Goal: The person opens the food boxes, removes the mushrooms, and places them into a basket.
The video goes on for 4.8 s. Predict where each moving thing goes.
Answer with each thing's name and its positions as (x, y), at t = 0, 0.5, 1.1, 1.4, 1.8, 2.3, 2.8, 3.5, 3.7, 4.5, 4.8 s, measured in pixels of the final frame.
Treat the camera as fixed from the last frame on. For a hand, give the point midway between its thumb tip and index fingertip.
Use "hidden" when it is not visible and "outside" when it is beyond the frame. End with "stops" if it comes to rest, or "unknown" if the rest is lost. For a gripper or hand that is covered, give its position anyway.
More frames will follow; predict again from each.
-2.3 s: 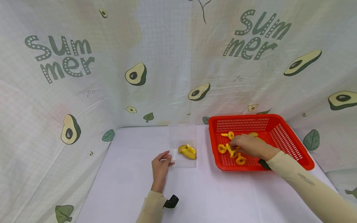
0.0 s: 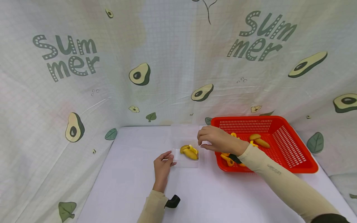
large tan thick-stemmed mushroom: (189, 152) (189, 152) (189, 152) (189, 152) (189, 152) (189, 155) (189, 155) (189, 157) (188, 157) (186, 149) (190, 144)
right hand: (202, 149) (196, 152) (192, 151) (188, 152) (184, 153) (183, 154) (182, 151) (181, 153) (181, 152) (181, 145) (188, 141)

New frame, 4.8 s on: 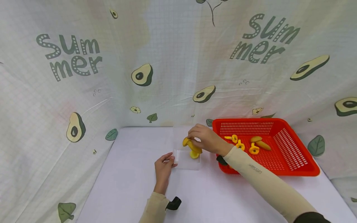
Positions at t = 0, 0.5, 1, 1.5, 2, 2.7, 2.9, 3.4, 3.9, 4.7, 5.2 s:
large tan thick-stemmed mushroom: (192, 146) (206, 138) (228, 136) (236, 141) (232, 142) (229, 143) stops
right hand: (189, 142) (207, 135) (229, 132) (233, 135) (228, 138) (227, 139) (226, 138) (219, 136) (207, 141) (192, 150) (191, 152)

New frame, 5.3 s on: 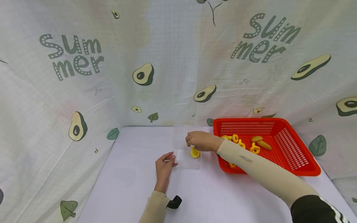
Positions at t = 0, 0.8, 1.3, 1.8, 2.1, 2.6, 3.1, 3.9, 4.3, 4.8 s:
bright yellow trumpet-shaped mushroom: (195, 152) (195, 153) (195, 153) (191, 149) (197, 147) (218, 145) (238, 143) (252, 151) (256, 157) (253, 159)
right hand: (192, 151) (191, 152) (191, 152) (195, 148) (204, 147) (226, 146) (247, 145) (260, 152) (262, 157) (257, 152)

